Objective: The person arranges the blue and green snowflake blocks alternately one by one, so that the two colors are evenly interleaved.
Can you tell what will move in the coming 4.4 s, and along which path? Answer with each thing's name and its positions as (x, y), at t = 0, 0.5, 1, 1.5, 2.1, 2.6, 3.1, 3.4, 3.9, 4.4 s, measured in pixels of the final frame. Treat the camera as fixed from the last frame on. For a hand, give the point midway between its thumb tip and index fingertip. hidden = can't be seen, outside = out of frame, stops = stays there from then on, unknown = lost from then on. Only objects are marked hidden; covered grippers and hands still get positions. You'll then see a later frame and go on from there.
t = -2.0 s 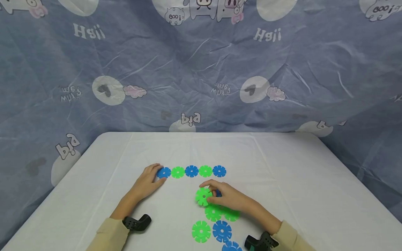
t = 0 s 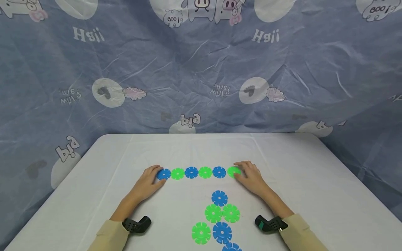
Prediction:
right hand: (239, 170) (238, 173) (238, 172) (238, 173) (237, 173) (237, 172) (229, 188) (225, 192) stops

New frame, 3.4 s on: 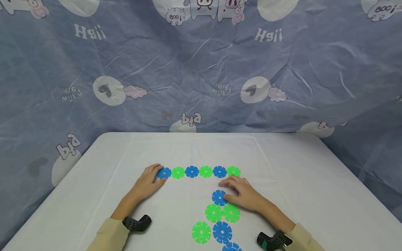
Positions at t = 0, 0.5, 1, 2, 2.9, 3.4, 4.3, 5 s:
blue snowflake block: (220, 198) (220, 198) (220, 197) (228, 188) (247, 173) stops
right hand: (225, 192) (224, 194) (225, 195) (234, 185) (255, 170) (258, 170) (253, 175) (252, 175)

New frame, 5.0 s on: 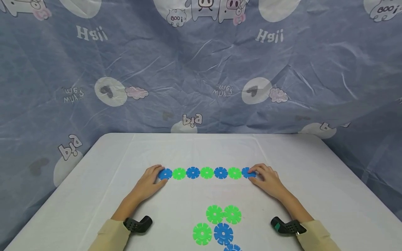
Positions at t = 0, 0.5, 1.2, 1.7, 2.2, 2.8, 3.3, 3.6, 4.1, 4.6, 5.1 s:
green snowflake block: (215, 214) (215, 214) (215, 214) (215, 214) (215, 214) (215, 214) (215, 214) (214, 214) (216, 212) (220, 207) (237, 187)
right hand: (253, 176) (252, 175) (225, 197) (220, 202) (217, 207) (218, 208) (218, 210) (219, 211) (221, 210) (224, 203) (242, 183)

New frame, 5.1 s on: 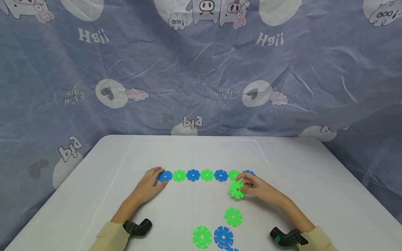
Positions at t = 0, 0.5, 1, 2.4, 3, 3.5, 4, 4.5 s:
green snowflake block: (237, 190) (253, 180) (260, 178) (264, 176) stops
right hand: (243, 186) (259, 176) (267, 174) (271, 172) (266, 175) (266, 173) (250, 187) (229, 215)

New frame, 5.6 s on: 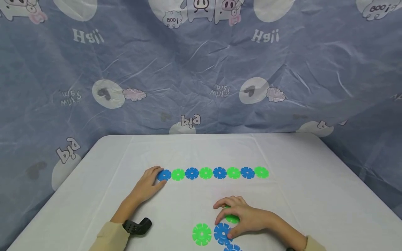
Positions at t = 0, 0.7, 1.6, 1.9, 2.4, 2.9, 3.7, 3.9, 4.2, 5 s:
blue snowflake block: (223, 234) (224, 232) (234, 204) (249, 186) (271, 169) (276, 169) stops
right hand: (225, 231) (227, 231) (238, 200) (254, 182) (278, 165) (284, 166) (280, 169) (280, 169) (280, 169) (247, 184)

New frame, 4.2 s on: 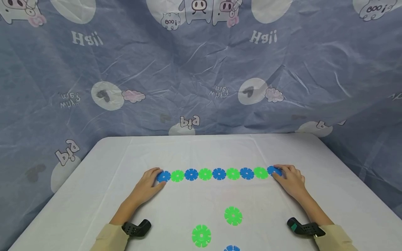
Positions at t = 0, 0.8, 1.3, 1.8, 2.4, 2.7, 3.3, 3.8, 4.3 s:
green snowflake block: (233, 216) (233, 216) (233, 215) (233, 215) (235, 213) (235, 213) (242, 198) (269, 175) (288, 168)
right hand: (279, 169) (247, 185) (233, 212) (233, 217) (236, 215) (236, 215) (243, 197) (270, 172) (291, 164)

